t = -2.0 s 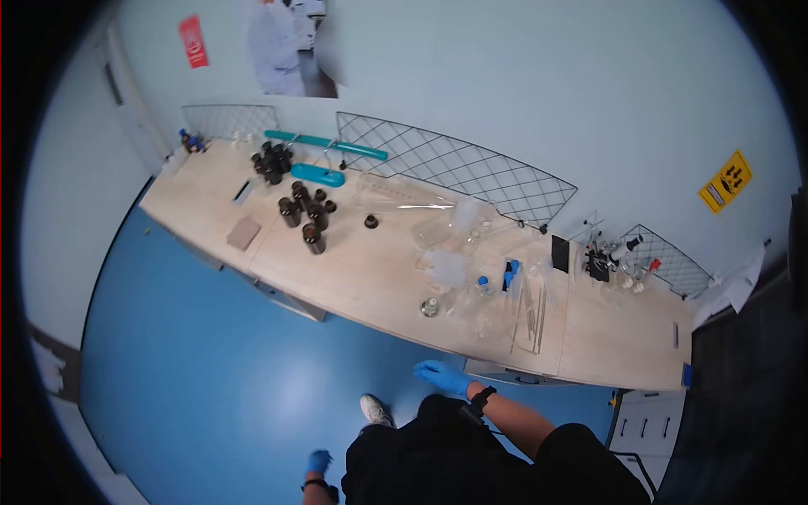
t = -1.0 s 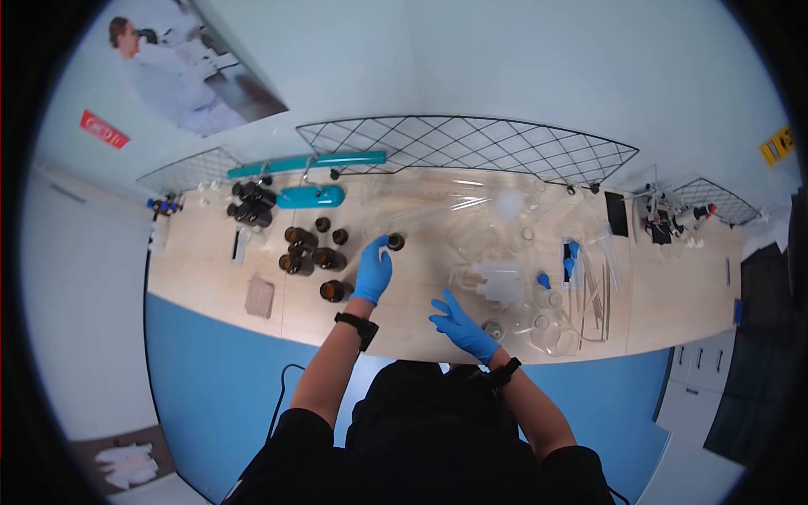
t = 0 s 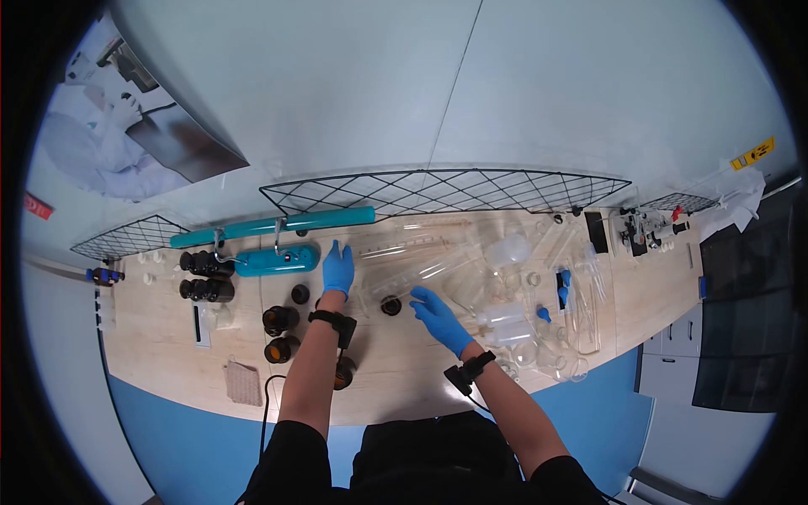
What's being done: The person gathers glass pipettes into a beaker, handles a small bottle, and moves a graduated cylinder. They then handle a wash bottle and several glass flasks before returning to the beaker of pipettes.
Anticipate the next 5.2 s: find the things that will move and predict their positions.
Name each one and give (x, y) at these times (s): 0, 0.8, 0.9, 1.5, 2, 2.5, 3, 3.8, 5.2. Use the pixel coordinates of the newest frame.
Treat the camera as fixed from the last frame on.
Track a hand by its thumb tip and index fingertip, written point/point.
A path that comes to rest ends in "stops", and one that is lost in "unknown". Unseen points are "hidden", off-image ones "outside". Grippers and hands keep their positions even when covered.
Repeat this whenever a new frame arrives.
large glass graduated cylinder: (404, 245) (411, 260) (439, 265) (620, 404) (652, 476) (678, 439) (721, 377) (720, 284) (704, 219)
left hand: (348, 245)/(336, 236) (337, 294)/(344, 289) (353, 313)/(363, 304) (550, 441)/(564, 391) (608, 495)/(620, 480) (646, 459)/(651, 446) (698, 396)/(701, 387) (707, 301)/(707, 291) (695, 232)/(692, 221)
right hand: (416, 308)/(414, 291) (469, 246)/(480, 220) (490, 255)/(512, 216) (654, 487)/(703, 420) outside/(687, 492) (697, 451)/(710, 444) (738, 383)/(747, 380) (732, 293)/(738, 281) (714, 221)/(717, 216)

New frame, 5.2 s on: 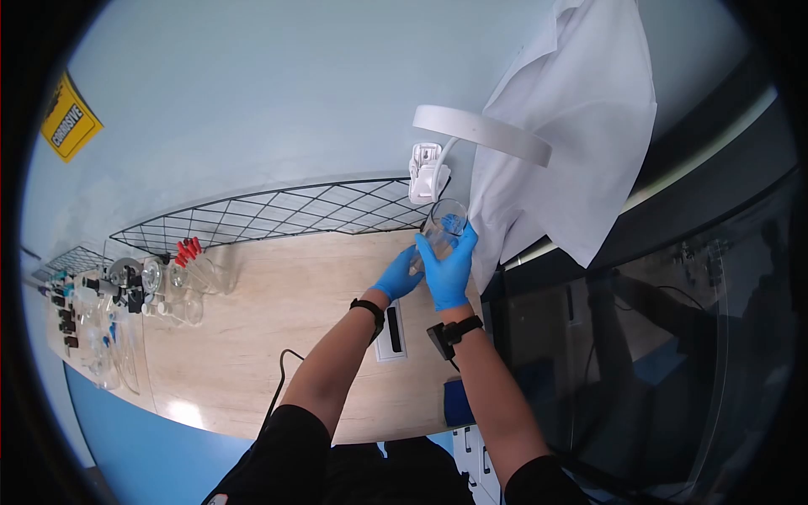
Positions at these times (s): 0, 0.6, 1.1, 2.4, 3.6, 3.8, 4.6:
left hand: (425, 274)/(421, 245) (325, 385)/(319, 367) (303, 501)/(302, 499) outside (74, 373)/(76, 370) (63, 337)/(66, 334) (84, 281)/(84, 274)
right hand: (417, 239)/(456, 219) (401, 347)/(424, 322) (392, 393)/(402, 365) (168, 429)/(172, 425) (69, 360)/(69, 354) (65, 335)/(66, 327) (82, 284)/(88, 277)

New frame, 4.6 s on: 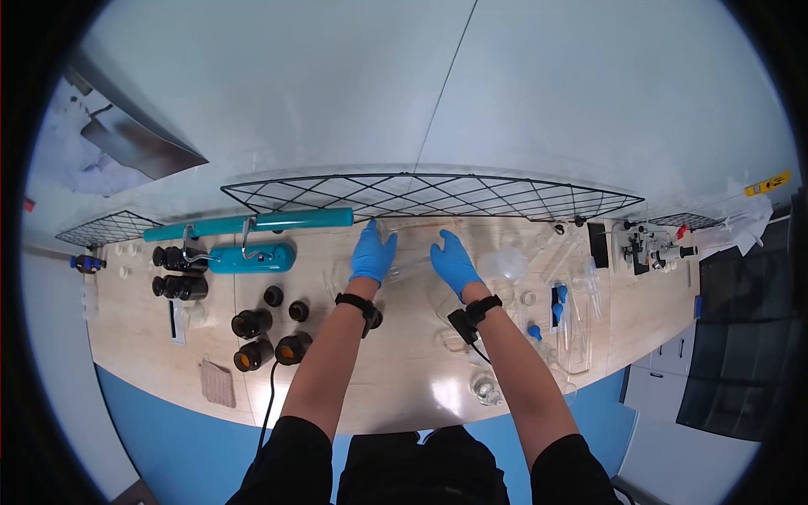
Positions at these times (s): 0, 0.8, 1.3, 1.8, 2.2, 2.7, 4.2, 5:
small glass graduated cylinder: (407, 269) (403, 263) (455, 329) (611, 495) outside (665, 456) (714, 307) (696, 241)
left hand: (393, 237)/(373, 222) (371, 252)/(356, 237) (384, 349)/(389, 323) (556, 490)/(568, 470) (594, 504)/(604, 493) (643, 465)/(650, 456) (706, 317)/(708, 308) (693, 247)/(692, 239)
right hand: (432, 245)/(442, 231) (452, 230)/(462, 228) (521, 307)/(533, 269) outside/(655, 487) outside (681, 464)/(684, 451) (728, 310)/(731, 304) (710, 242)/(712, 238)

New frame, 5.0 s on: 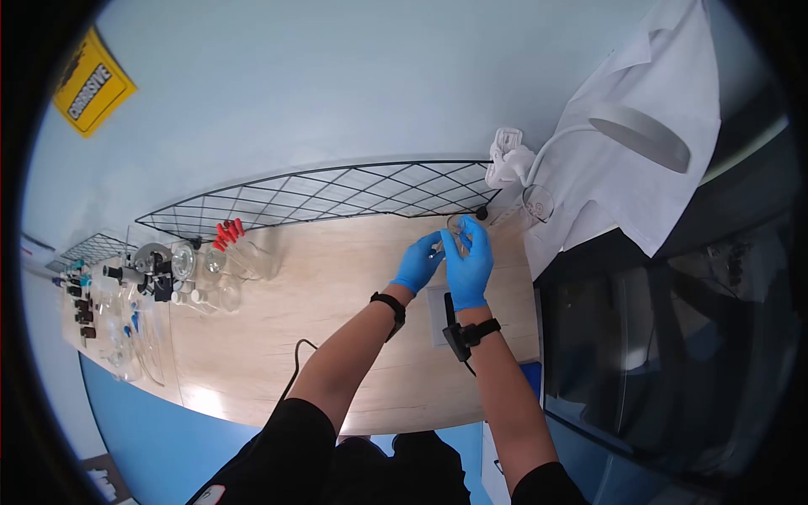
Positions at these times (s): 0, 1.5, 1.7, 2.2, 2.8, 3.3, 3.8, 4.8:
left hand: (443, 252)/(439, 235) (322, 495)/(331, 497) outside outside outside outside (171, 463)/(175, 463) (118, 383)/(122, 382)
right hand: (444, 233)/(461, 218) (427, 397)/(432, 361) (427, 391)/(432, 358) (339, 434)/(336, 424) (226, 419)/(225, 415) (215, 427)/(221, 425) (200, 437)/(207, 436) (184, 405)/(194, 403)

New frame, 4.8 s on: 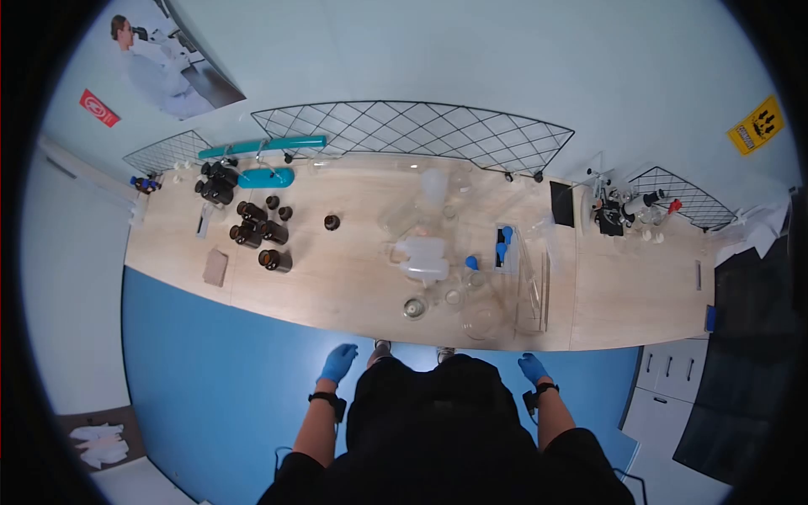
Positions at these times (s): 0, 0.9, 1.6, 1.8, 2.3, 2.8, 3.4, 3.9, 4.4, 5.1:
white plastic wash bottle: (425, 269) (425, 269) (418, 258) (418, 246) (378, 257) (424, 334) (587, 477) (653, 427) (705, 369) (716, 330)
left hand: (355, 349)/(356, 347) (389, 253)/(384, 255) (387, 250)/(390, 252) (391, 255)/(387, 252) (368, 281)/(374, 235) (394, 365)/(428, 317) (563, 481)/(584, 464) (641, 433)/(653, 420) (698, 377)/(701, 364) (710, 337)/(713, 323)
right hand: (516, 359)/(520, 356) (499, 337)/(496, 327) (417, 263)/(416, 258) (412, 250)/(415, 241) (392, 247)/(401, 227) (469, 349)/(533, 325) (595, 484)/(617, 477) (654, 432)/(666, 424) (698, 379)/(705, 374) (710, 336)/(715, 330)

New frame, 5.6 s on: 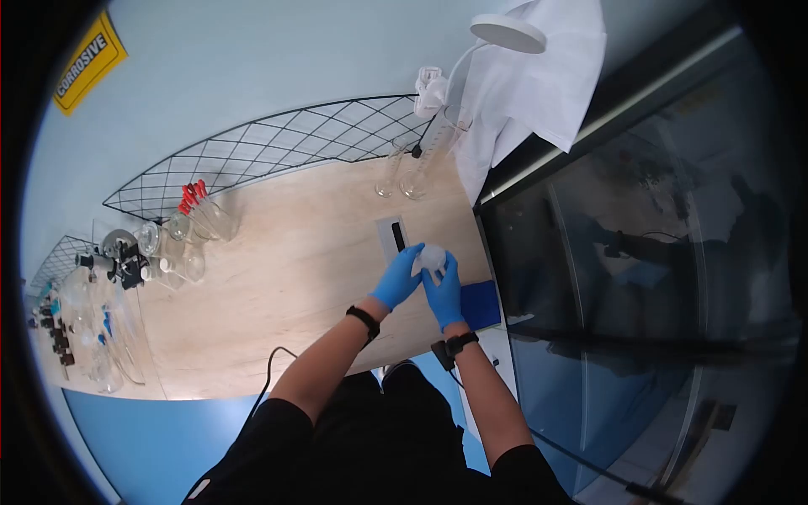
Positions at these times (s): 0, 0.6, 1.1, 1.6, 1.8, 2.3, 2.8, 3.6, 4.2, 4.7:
white plastic wash bottle: (432, 260) (438, 218) (437, 219) (437, 219) (437, 219) hidden hidden hidden hidden hidden
left hand: (423, 272)/(422, 246) (429, 233)/(423, 208) (342, 371)/(338, 361) (370, 483)/(371, 480) (385, 502)/(390, 500) outside/(310, 504) outside (78, 416)/(78, 411) (80, 348)/(82, 345) (73, 344)/(74, 340)
right hand: (422, 271)/(441, 252) (430, 232)/(444, 212) (411, 311)/(409, 306) (387, 321)/(391, 320) (382, 321)/(384, 319) (268, 416)/(271, 413) (173, 436)/(175, 433) (65, 397)/(63, 394) (65, 353)/(65, 342) (74, 340)/(75, 338)

